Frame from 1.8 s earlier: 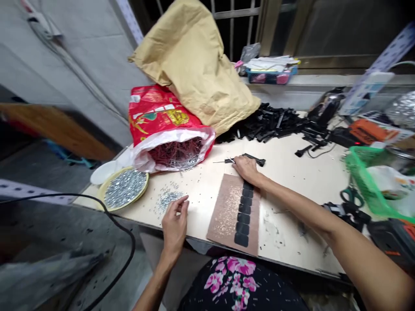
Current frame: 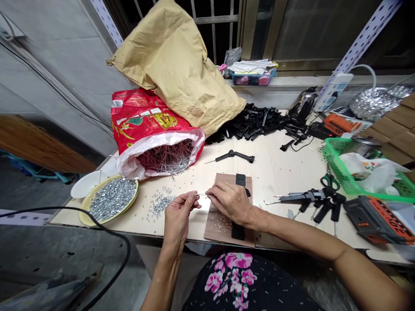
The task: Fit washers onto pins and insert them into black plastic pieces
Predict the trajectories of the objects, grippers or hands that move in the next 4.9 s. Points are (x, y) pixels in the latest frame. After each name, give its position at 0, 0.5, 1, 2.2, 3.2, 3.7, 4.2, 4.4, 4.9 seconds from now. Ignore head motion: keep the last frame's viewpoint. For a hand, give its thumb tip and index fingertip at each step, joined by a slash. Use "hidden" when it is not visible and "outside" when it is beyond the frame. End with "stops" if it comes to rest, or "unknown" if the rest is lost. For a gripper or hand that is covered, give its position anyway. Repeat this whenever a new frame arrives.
black plastic piece with pin: (211, 194) (214, 194) (216, 193) (250, 211) (250, 204) (263, 190) (274, 177) stops
black plastic piece with pin: (224, 156) (224, 156) (224, 156) (224, 156) (224, 156) (224, 156) (221, 158) (222, 159) (233, 166)
left hand: (196, 195)/(195, 193) (200, 193)/(200, 191) (203, 192)/(203, 189) (224, 191)/(219, 185) (222, 191)/(219, 185) (220, 191)/(217, 186) (218, 193)/(218, 188) (210, 200)/(212, 194) (147, 227)/(150, 225)
right hand: (211, 195)/(209, 195) (213, 195)/(211, 194) (213, 194)/(212, 193) (248, 198)/(248, 203) (248, 205)/(250, 210) (264, 183)/(266, 185) (221, 157)/(219, 155) (216, 160)/(216, 161) (223, 167)/(223, 167)

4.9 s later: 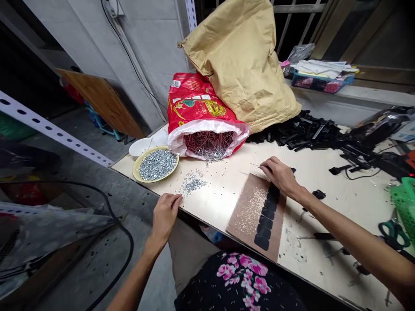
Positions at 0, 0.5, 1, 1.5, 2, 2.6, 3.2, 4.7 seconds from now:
black plastic piece with pin: (270, 169) (267, 195) (251, 190) (255, 191) (254, 193) stops
left hand: (181, 197)/(183, 196) (191, 194)/(189, 195) (238, 181)/(234, 181) (242, 184)/(239, 180) (246, 189)/(244, 188) (247, 189)/(244, 188) (248, 191)/(245, 192) (253, 189)/(248, 191)
right hand: (263, 167)/(261, 167) (261, 194)/(255, 191) (253, 189)/(248, 188) (258, 190)/(255, 190) (260, 191)/(257, 193) (256, 191)/(255, 193) stops

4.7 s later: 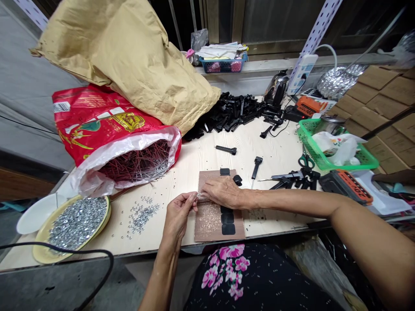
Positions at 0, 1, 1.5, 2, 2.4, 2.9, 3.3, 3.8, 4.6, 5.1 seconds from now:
black plastic piece with pin: (209, 195) (211, 198) (236, 171) (238, 213) (238, 183) (244, 188) (252, 167) stops
black plastic piece with pin: (226, 149) (226, 149) (226, 149) (226, 149) (226, 149) (226, 149) (224, 149) (225, 156) (211, 176) (195, 189)
left hand: (198, 195)/(197, 197) (201, 199)/(199, 204) (211, 193)/(204, 185) (205, 192)/(201, 185) stops
right hand: (203, 192)/(207, 192) (208, 196)/(208, 199) (234, 173)/(234, 175) (234, 204)/(235, 207) (237, 199)/(236, 204) (242, 190)/(242, 191) (228, 150)/(229, 151) (220, 158)/(219, 157) (205, 180)/(198, 182) (194, 194)/(183, 192)

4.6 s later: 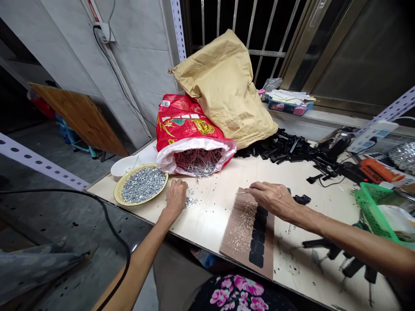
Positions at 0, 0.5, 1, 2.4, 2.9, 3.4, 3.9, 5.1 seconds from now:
black plastic piece with pin: (255, 194) (241, 197) (247, 199) (254, 204) stops
left hand: (185, 186)/(188, 190) (221, 191)/(218, 192) (235, 194)/(232, 193) (246, 198)/(242, 195) (249, 197)/(244, 195) stops
right hand: (255, 194)/(247, 193) (244, 202)/(235, 195) (248, 203)/(240, 195) (255, 206)/(251, 204) (256, 202)/(255, 202) (254, 202)/(252, 202) (252, 200)/(251, 203) (254, 197)/(254, 208)

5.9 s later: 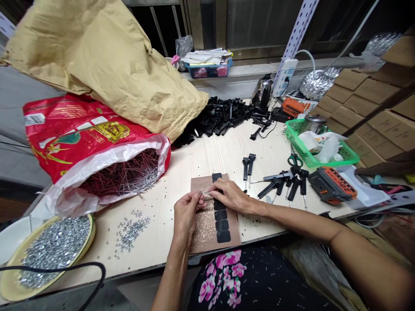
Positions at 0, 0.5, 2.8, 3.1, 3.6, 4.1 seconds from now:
black plastic piece with pin: (216, 192) (220, 191) (228, 195) (231, 222) (228, 208) (265, 189)
left hand: (202, 192)/(201, 195) (204, 192)/(203, 195) (196, 192)/(201, 193) (195, 193)/(199, 191) (195, 193)/(200, 191) (213, 185)/(210, 179)
right hand: (212, 193)/(212, 195) (210, 192)/(215, 200) (229, 195)/(230, 202) (226, 206)/(232, 210) (225, 205)/(229, 209) (260, 170)/(258, 172)

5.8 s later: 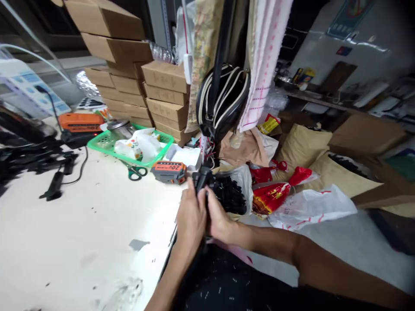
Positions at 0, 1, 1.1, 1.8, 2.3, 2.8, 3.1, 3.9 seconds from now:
black plastic piece with pin: hidden (175, 207) (183, 189) hidden hidden hidden hidden hidden
black plastic piece: (54, 184) (54, 184) (54, 184) (54, 184) (54, 184) (58, 199) (51, 238) outside
left hand: (201, 190)/(190, 178) (210, 229)/(220, 211) (209, 228)/(219, 211) (213, 223)/(221, 225) (168, 260)/(176, 241) outside outside outside

